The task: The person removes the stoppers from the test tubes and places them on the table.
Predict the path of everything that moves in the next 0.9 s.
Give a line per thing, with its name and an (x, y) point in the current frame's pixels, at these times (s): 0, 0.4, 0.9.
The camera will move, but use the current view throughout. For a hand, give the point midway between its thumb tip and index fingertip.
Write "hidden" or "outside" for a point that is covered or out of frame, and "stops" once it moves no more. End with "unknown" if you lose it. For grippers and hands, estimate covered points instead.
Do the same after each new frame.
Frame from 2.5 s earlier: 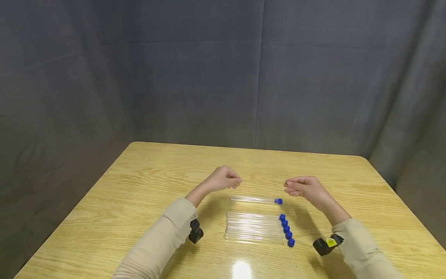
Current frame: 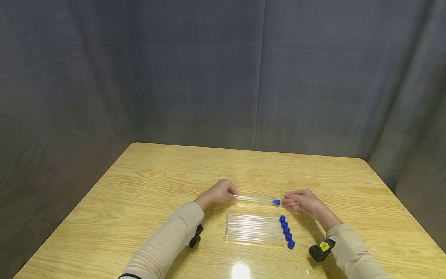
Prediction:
clear test tube: (253, 199) (252, 197) (256, 189)
blue stopper: (277, 202) (275, 201) (282, 191)
left hand: (238, 195) (237, 190) (239, 184)
right hand: (283, 193) (284, 191) (290, 186)

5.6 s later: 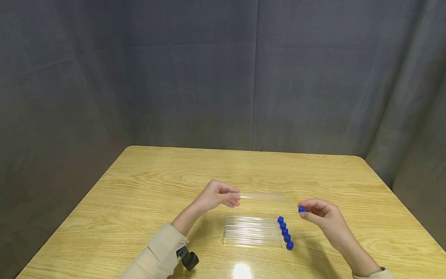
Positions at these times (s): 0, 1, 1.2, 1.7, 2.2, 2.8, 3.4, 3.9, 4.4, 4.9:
clear test tube: (258, 196) (253, 200) (252, 201) (252, 206) (252, 209) (251, 210) stops
left hand: (239, 191) (238, 193) (237, 195) (236, 198) (237, 200) (235, 203) (235, 208) (234, 209) (234, 207) (232, 199)

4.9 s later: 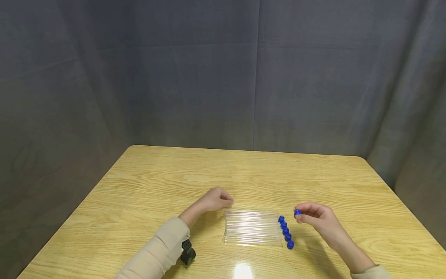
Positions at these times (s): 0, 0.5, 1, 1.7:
blue stopper: (297, 212) (293, 206) (287, 204) (281, 210)
left hand: (233, 199) (229, 190) stops
right hand: (291, 209) (288, 203) (283, 199) (278, 205)

